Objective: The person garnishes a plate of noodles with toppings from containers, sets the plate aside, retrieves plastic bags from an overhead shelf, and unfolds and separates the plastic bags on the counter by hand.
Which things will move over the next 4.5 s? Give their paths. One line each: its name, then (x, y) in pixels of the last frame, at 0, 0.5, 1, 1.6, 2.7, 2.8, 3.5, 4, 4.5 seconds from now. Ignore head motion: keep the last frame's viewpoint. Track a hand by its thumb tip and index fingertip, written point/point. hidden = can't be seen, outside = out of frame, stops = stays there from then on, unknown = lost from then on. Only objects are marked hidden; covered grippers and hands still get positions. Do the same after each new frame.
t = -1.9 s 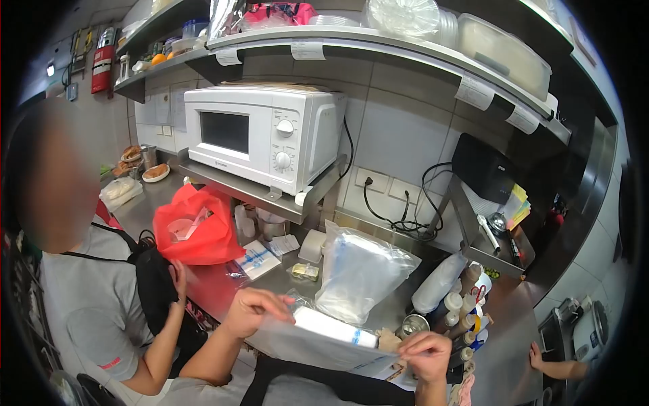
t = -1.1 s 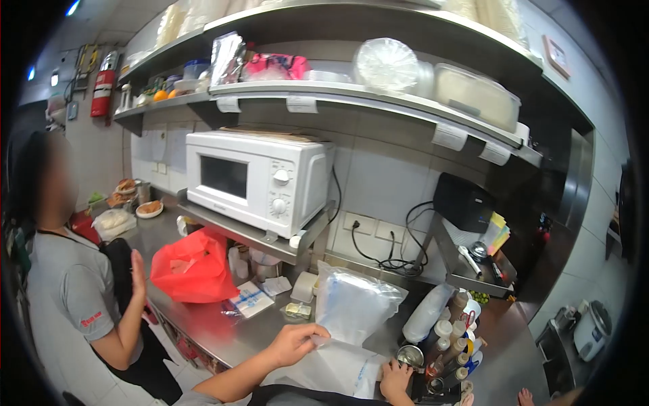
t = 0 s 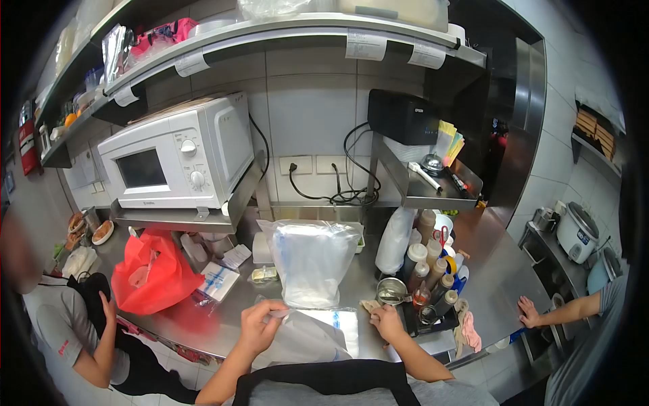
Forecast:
clear plastic bag with blue print: (304, 340) (310, 329) (304, 314) (332, 314) (331, 319) (327, 318) (305, 308) (312, 302) (317, 290)
left hand: (283, 312)/(284, 309) (269, 299)/(265, 302) (258, 295)/(252, 294) (270, 294)/(271, 290) (285, 300)/(278, 297) (288, 297)/(282, 295) (253, 274)/(276, 282) (276, 310)/(281, 307) (278, 280)/(279, 279)
right hand: (374, 318)/(374, 315) (354, 319)/(354, 306) (362, 295)/(360, 288) (371, 301)/(372, 297) (376, 301)/(373, 301) (378, 300)/(373, 304) (365, 280)/(357, 293) (356, 267)/(344, 265) (374, 227)/(368, 230)

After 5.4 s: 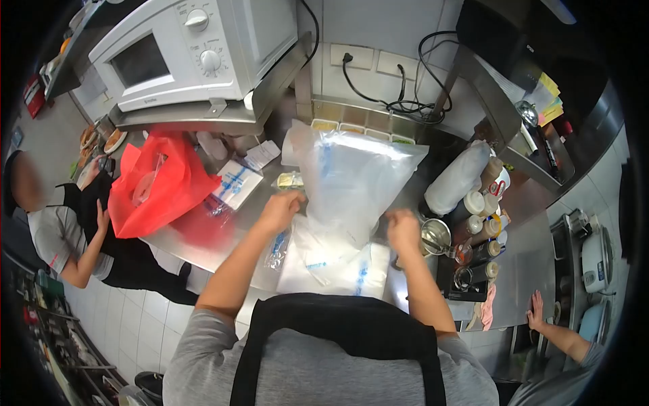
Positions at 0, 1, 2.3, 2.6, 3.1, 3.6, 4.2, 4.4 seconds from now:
clear plastic bag with blue print: (335, 267) (350, 322) (340, 237) (346, 234) (347, 265) (361, 268) (358, 267) (325, 280)
beige cloth: hidden hidden (413, 261) (413, 261) (413, 261) (411, 251) (398, 253) (393, 253)
left hand: (297, 206)/(302, 199) (300, 353)/(324, 361) (272, 221)/(257, 223) (282, 221)/(276, 214) (296, 243)/(291, 233) (308, 245)/(306, 238) (311, 243)/(304, 231) (360, 303)/(370, 283)
right hand: (394, 217)/(390, 212) (261, 313)/(235, 310) (399, 216)/(397, 200) (400, 216)/(404, 210) (396, 256)/(397, 247) (409, 261)/(410, 257) (405, 267)/(401, 263) (365, 300)/(376, 292)

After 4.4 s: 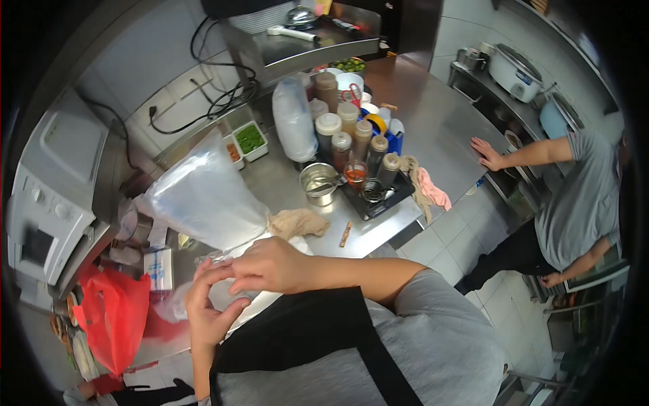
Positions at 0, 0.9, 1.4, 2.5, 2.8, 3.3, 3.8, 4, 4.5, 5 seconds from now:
clear plastic bag with blue print: (193, 299) (178, 305) (202, 221) (198, 202) stops
clear plastic bag with blue print: (223, 300) (223, 300) (223, 300) (223, 300) (223, 300) (206, 302) (203, 310) (169, 338) (196, 351) (113, 403)
beige cloth: (299, 223) (299, 223) (299, 223) (299, 223) (299, 223) (299, 223) (286, 216) (274, 250) (270, 260) (270, 260)
left hand: (244, 295)/(232, 276) (125, 287)/(144, 293) (172, 207)/(180, 200) (223, 267)/(213, 259) (243, 286)/(222, 271) (256, 294)/(243, 273) (231, 291)/(228, 289) (234, 296)/(231, 291) (220, 310)/(216, 310) (154, 339)/(154, 335)
right hand: (238, 291)/(247, 278) (263, 313)/(267, 309) (234, 170)/(230, 168) (275, 229)/(268, 220) (281, 260)/(271, 238) (276, 282)/(271, 278) (294, 223)/(297, 210) (268, 252)/(269, 227) (283, 246)/(281, 241) (261, 272)/(278, 250)

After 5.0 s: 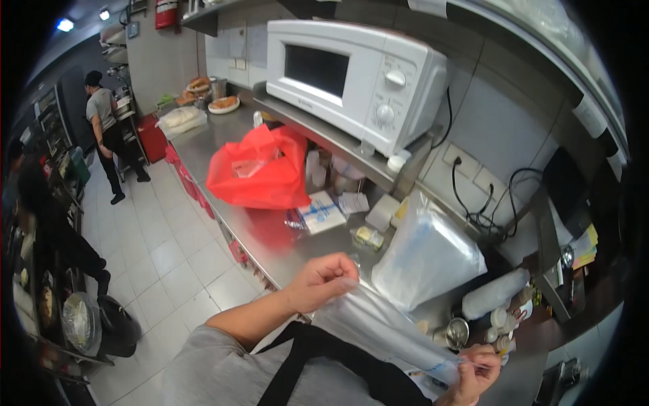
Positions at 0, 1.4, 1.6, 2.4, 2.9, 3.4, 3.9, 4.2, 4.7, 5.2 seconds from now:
clear plastic bag with blue print: (385, 330) (406, 320) (409, 305) (407, 276) (421, 263) (414, 269) (421, 294) (420, 304) (407, 317) (404, 308)
left hand: (350, 286)/(351, 283) (391, 276)/(392, 267) (388, 232)/(391, 237) (417, 215)/(420, 218) (391, 250)/(391, 248) (370, 274)/(369, 267) (398, 325)/(410, 291) (348, 311)/(358, 293) (363, 280)/(363, 274) (371, 283)/(373, 277)
right hand: (466, 363)/(472, 362) (481, 301)/(468, 307) (491, 285)/(476, 294) (478, 263)/(471, 264) (423, 288)/(423, 286) (424, 296)/(425, 293) (392, 338)/(407, 326) (400, 369)/(397, 363) (452, 339)/(452, 331) (462, 320)/(464, 315)

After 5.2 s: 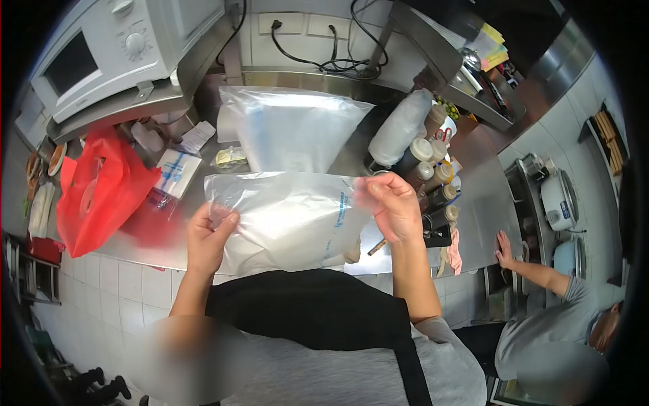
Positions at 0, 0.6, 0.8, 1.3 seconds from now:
clear plastic bag with blue print: (289, 218) (280, 240) (278, 240) (274, 243)
left hand: (235, 216)/(233, 209) (304, 223)/(305, 188) (303, 216)/(298, 194) (303, 214)/(297, 204)
right hand: (371, 186)/(369, 179) (321, 203)/(324, 203) (319, 208)/(321, 198) (317, 202)/(318, 199)

